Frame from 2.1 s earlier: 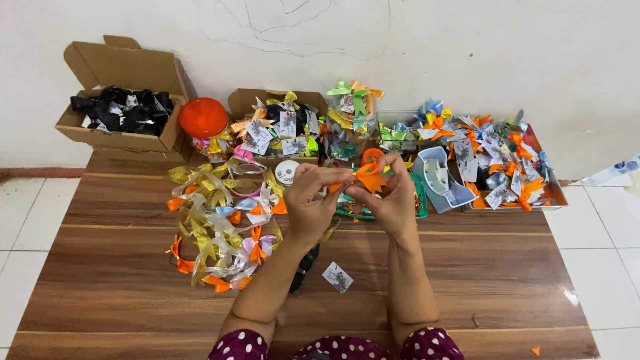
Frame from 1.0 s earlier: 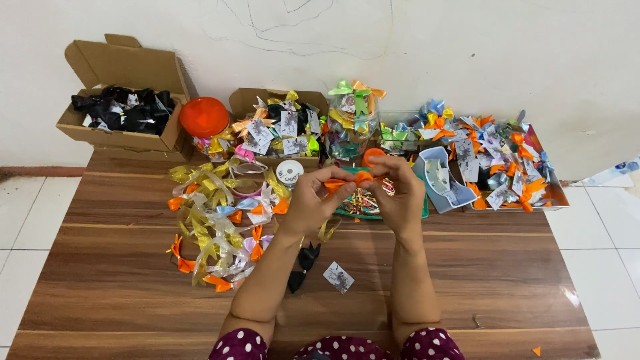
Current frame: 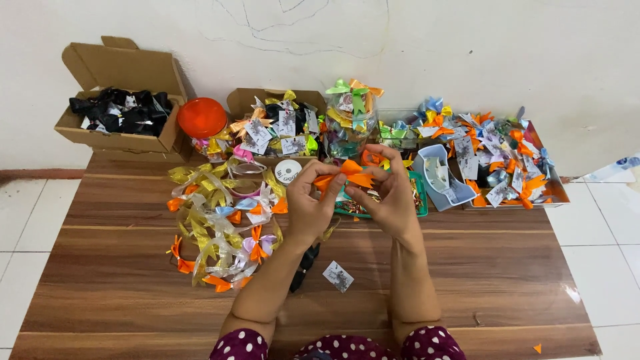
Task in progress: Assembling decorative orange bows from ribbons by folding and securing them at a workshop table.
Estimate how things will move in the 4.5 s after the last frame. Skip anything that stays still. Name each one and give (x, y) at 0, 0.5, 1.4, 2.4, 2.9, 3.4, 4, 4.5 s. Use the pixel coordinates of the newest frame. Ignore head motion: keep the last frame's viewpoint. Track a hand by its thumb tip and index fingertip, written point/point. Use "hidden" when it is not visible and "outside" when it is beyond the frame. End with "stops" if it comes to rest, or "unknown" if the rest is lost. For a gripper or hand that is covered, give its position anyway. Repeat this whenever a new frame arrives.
orange ribbon bow: (346, 175) (347, 176) (362, 178) (350, 173) (360, 177) (360, 180) (358, 181) (348, 170)
left hand: (346, 174)/(343, 175) (347, 174)/(345, 174) (359, 188)/(361, 176) (341, 172)/(343, 169) (355, 181)/(352, 158) (367, 189)/(360, 174) (360, 184)/(356, 180) (347, 172)/(344, 169)
right hand: (346, 190)/(366, 146) (344, 186)/(377, 137) (363, 178)/(369, 173) (337, 202)/(358, 149) (364, 178)/(368, 167) (364, 176)/(367, 170) (371, 170)/(378, 174) (354, 195)/(382, 162)

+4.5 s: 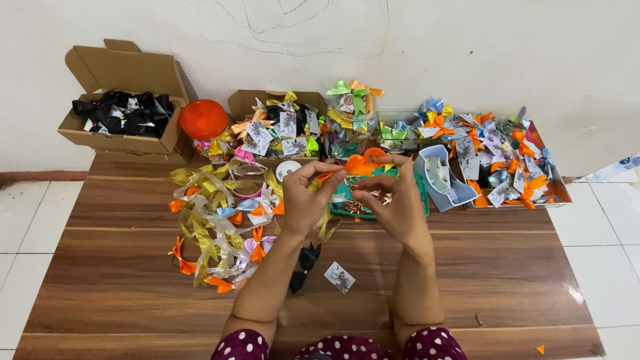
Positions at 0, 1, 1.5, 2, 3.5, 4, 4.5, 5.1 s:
right hand: (353, 195)/(381, 162) (351, 175)/(356, 163) (355, 172)/(368, 142) (373, 169)/(399, 149) (352, 187)/(376, 141) (341, 192)/(373, 135) (336, 186)/(370, 134) (348, 199)/(365, 138)

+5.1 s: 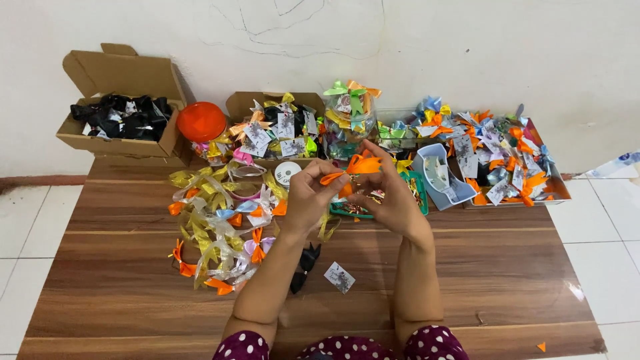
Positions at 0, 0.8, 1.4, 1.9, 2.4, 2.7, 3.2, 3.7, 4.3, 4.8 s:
left hand: (347, 175)/(343, 176) (351, 172)/(349, 170) (345, 169)/(342, 170) (353, 180)/(353, 175) (357, 181)/(354, 178) (351, 175)/(347, 173) (358, 187)/(355, 180) (350, 177)/(348, 171) (349, 171)/(344, 164) (347, 169)/(342, 164)
right hand: (347, 199)/(362, 138) (352, 177)/(371, 141) (346, 184)/(366, 139) (364, 170)/(361, 166) (368, 168)/(364, 157) (355, 181)/(368, 152) (356, 175)/(355, 173) (352, 178)/(362, 155) (341, 186)/(366, 141) (334, 196)/(365, 140)

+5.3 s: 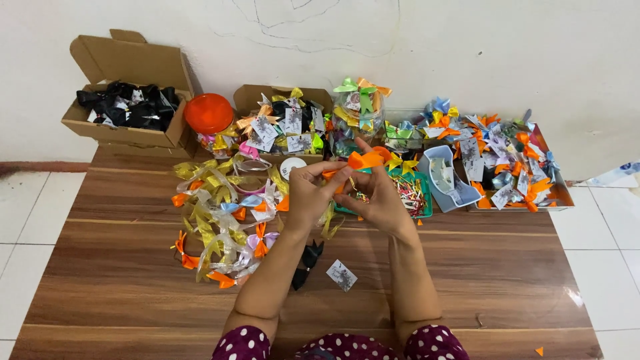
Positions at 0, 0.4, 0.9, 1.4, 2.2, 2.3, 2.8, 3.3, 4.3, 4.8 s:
left hand: (356, 171)/(349, 164) (349, 168)/(345, 164) (360, 177)/(356, 171) (359, 176)/(355, 170) (350, 159)/(350, 160) (350, 160)/(350, 160) (350, 164)/(346, 165) (349, 161)/(346, 159) stops
right hand: (333, 202)/(356, 138) (341, 197)/(364, 135) (363, 175)/(367, 168) (363, 174)/(371, 151) (335, 188)/(374, 130) (332, 184)/(370, 132) (336, 189)/(362, 135) (355, 170)/(356, 164) (392, 163)/(392, 159) (453, 186)/(453, 183)

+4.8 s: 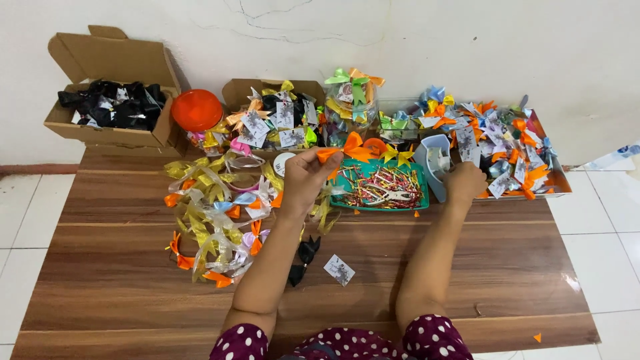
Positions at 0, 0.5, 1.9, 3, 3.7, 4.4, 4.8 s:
small printed paper tag: hidden (461, 159) (416, 166) hidden hidden hidden hidden
small printed paper tag: hidden hidden hidden hidden hidden (469, 155) (421, 156)
right hand: (452, 177)/(451, 174) (467, 175)/(463, 176) (398, 175)/(415, 150) (451, 177)/(457, 175) (447, 174)/(450, 178) (478, 168)/(479, 165) (423, 171)/(432, 156)

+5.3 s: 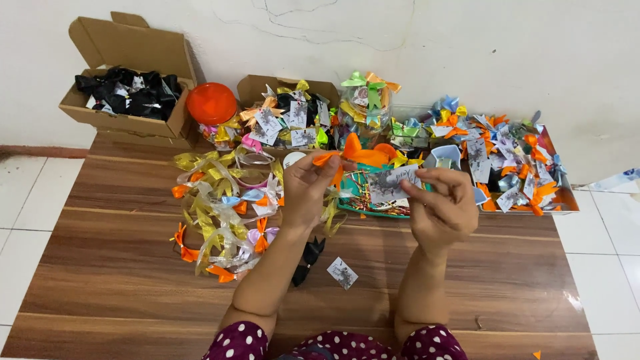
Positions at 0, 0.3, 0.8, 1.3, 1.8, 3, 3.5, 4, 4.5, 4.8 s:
orange ribbon bow: (346, 155) (349, 165) (345, 160) (354, 149) (359, 154) (370, 161) (374, 180) (367, 188) (370, 175) (361, 181)
small printed paper tag: (394, 183) (390, 178) (389, 168) (376, 176) (366, 174) hidden hidden hidden hidden hidden
left hand: (339, 156)/(346, 156) (336, 174)/(341, 164) (334, 165)/(340, 153) (342, 154)/(346, 143) (346, 158)/(347, 149) (363, 164)/(361, 162) (372, 184)/(378, 180) (372, 190)/(375, 188) (366, 177)/(369, 178) (369, 178)/(370, 179)
right hand: (408, 179)/(407, 187) (406, 177)/(400, 183) (398, 170)/(395, 172) (381, 175)/(386, 165) (376, 174)/(387, 166) (393, 168)/(365, 172) (385, 169)/(387, 162) (379, 174)/(380, 175) (384, 181)/(389, 174) (379, 175)/(374, 174)

